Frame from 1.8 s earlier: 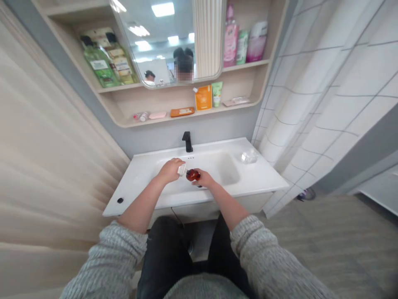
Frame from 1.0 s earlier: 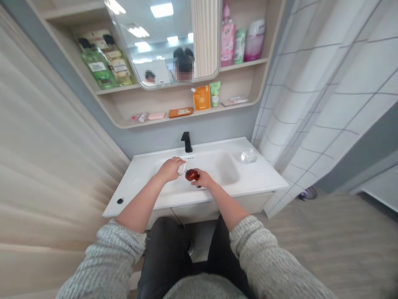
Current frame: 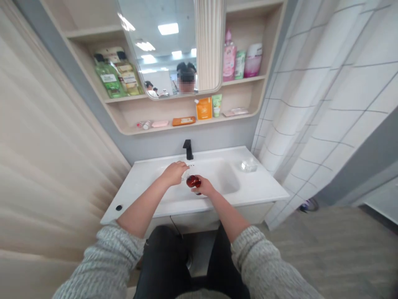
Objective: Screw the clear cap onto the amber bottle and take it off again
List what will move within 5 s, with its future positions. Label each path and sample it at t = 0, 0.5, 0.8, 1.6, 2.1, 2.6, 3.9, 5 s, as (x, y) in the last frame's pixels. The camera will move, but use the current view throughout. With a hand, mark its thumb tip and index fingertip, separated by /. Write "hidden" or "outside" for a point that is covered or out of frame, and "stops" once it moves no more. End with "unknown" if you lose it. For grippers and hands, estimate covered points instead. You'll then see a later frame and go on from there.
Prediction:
amber bottle: (194, 182) (194, 181) (194, 181) (194, 181) (194, 181) (195, 181) (195, 181) (205, 175)
clear plastic bottle: (185, 174) (186, 175) (187, 174) (189, 171) (190, 172) (190, 172) (189, 173) (173, 188)
left hand: (180, 176)/(190, 171) (181, 177)/(192, 171) (182, 176)/(192, 171) (183, 173)/(192, 170) (184, 173)/(193, 170) (186, 172)/(193, 171) (185, 173)/(194, 172) (178, 192)/(171, 183)
right hand: (192, 191)/(192, 178) (192, 191)/(193, 177) (192, 190)/(193, 177) (192, 189)/(193, 176) (192, 189)/(193, 176) (191, 189)/(193, 176) (191, 189)/(193, 176) (200, 179)/(206, 169)

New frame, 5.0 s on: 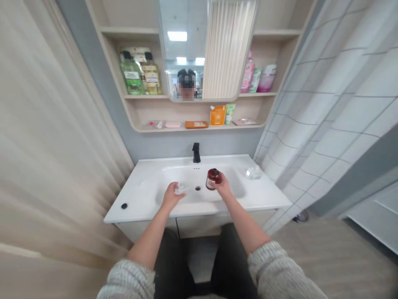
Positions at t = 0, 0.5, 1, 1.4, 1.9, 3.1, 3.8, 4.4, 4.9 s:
amber bottle: (213, 179) (262, 184) (268, 185) stops
clear plastic bottle: (180, 189) (182, 189) (181, 188) (182, 188) (189, 192) (195, 191) stops
clear pump cap: hidden hidden hidden (143, 185) (143, 185) (175, 178) (185, 183) (189, 186) (191, 185)
left hand: (185, 194)/(178, 184) (185, 194)/(178, 184) (185, 194)/(178, 184) (185, 194)/(177, 183) (187, 199)/(183, 191) (176, 181)/(176, 179) (186, 185)/(186, 184) (190, 187)/(188, 188) (193, 189)/(191, 182)
right hand: (209, 182)/(214, 172) (256, 184)/(265, 179) (262, 185)/(275, 180) (221, 190)/(221, 186) (190, 199)/(190, 186) stops

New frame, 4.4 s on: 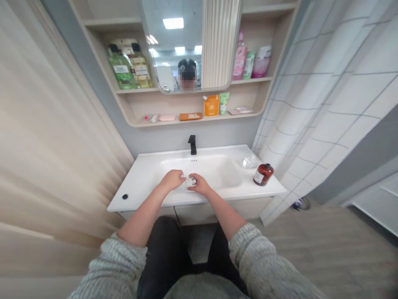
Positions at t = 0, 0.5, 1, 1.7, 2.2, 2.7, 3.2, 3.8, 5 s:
clear plastic bottle: (191, 182) (191, 182) (190, 182) (189, 181) (191, 182) (190, 182) (186, 179) (147, 174) (142, 172)
clear pump cap: (183, 177) (186, 176) (187, 178) (186, 178) (186, 178) (186, 179) (182, 176) (143, 170) (139, 168)
left hand: (185, 178)/(184, 179) (188, 180)/(187, 174) (185, 183)/(189, 178) (185, 183)/(191, 176) (188, 180)/(187, 179) (187, 181)/(188, 181) (184, 183)/(181, 170) (154, 176)/(143, 173) (180, 185)/(175, 179)
right hand: (188, 190)/(188, 178) (187, 189)/(188, 177) (187, 190)/(188, 178) (187, 189)/(188, 178) (187, 189)/(188, 178) (188, 190)/(187, 178) (188, 187)/(188, 175) (190, 180)/(190, 176) (212, 166)/(210, 164)

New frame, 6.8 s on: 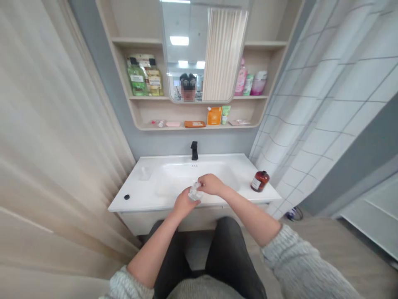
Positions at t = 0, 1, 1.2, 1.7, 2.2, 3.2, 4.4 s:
clear plastic bottle: (195, 194) (192, 188) stops
left hand: (198, 201)/(194, 188) (192, 189)/(192, 182) (195, 186)/(196, 184) (196, 186)/(195, 183) (196, 188)/(193, 181) stops
right hand: (198, 189)/(199, 188) (189, 196)/(191, 183) stops

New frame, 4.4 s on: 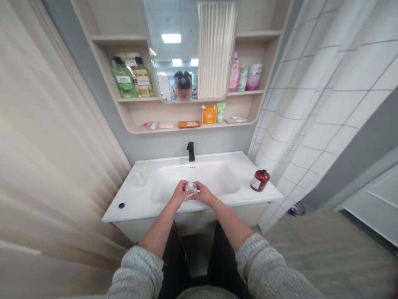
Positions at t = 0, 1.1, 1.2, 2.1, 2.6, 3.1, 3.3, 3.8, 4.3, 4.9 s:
clear pump cap: (190, 185) (186, 182) (185, 181) (185, 182) (142, 195) (140, 193) (138, 192) (138, 193) (142, 195) (142, 195)
left hand: (194, 190)/(190, 183) (191, 182)/(189, 183) (189, 181)/(187, 181) (186, 183)/(185, 183) (146, 193)/(142, 195) (142, 196)/(139, 195) (141, 195)/(136, 194) (145, 196)/(143, 197) (186, 200)/(185, 186) (191, 198)/(186, 188)
right hand: (189, 198)/(191, 186) (189, 198)/(192, 186) (189, 198)/(192, 186) (189, 198)/(192, 186) (190, 198)/(192, 186) (190, 198)/(192, 186) (190, 198)/(192, 186) (190, 199)/(192, 187) (189, 199)/(190, 186) (194, 190)/(196, 179)

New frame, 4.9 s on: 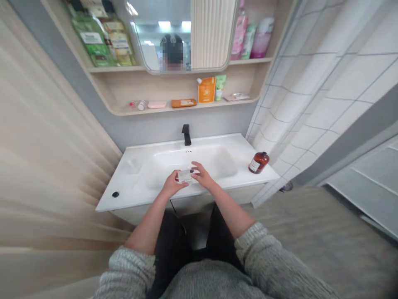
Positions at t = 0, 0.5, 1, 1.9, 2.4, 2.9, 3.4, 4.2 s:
amber bottle: (259, 163) (259, 163) (236, 166) (197, 171) stops
clear plastic bottle: (185, 176) (183, 176) (184, 175) (179, 173) (180, 168) (182, 164) stops
left hand: (189, 184)/(183, 174) (188, 183)/(182, 173) (188, 182)/(182, 173) (185, 179)/(176, 170) (186, 175)/(178, 163) (186, 172)/(181, 159) (184, 173)/(182, 157) (183, 171)/(184, 156)
right hand: (192, 176)/(193, 164) (257, 159)/(281, 153) unknown

